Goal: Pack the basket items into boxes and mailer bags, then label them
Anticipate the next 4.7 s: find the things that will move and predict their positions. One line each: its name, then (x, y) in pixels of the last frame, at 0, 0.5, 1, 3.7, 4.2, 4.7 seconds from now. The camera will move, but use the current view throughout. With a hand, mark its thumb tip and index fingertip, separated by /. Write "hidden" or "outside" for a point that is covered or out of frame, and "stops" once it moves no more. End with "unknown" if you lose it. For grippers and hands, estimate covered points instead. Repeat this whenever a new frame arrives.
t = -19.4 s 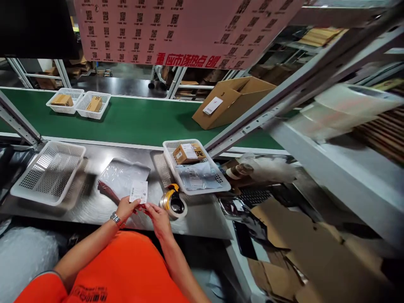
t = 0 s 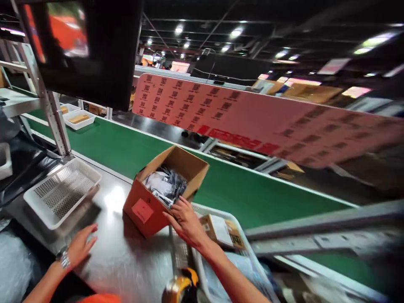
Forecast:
open cardboard box of bagged items: (164, 190) (161, 224) (167, 245) (151, 258) (153, 260) (155, 261)
white paper slip: (142, 210) (128, 302) outside outside outside hidden
left hand: (97, 239)/(99, 230) (126, 268)/(125, 267) outside (109, 233)/(122, 211) (129, 232)/(137, 212) (115, 265)/(138, 240)
right hand: (164, 212)/(170, 225) outside outside (149, 285)/(149, 259) outside/(149, 259) unknown

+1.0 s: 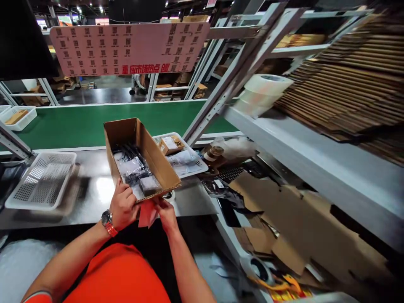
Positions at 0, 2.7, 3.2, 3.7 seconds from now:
open cardboard box of bagged items: (139, 162) (135, 178) (139, 180) (141, 181)
white paper slip: (147, 214) (244, 161) (244, 161) hidden
left hand: (136, 200)/(136, 204) (101, 180)/(104, 164) (116, 173)/(116, 160) (117, 198)/(125, 177)
right hand: (149, 199)/(152, 200) (139, 190)/(135, 179) (140, 203)/(135, 180) unknown

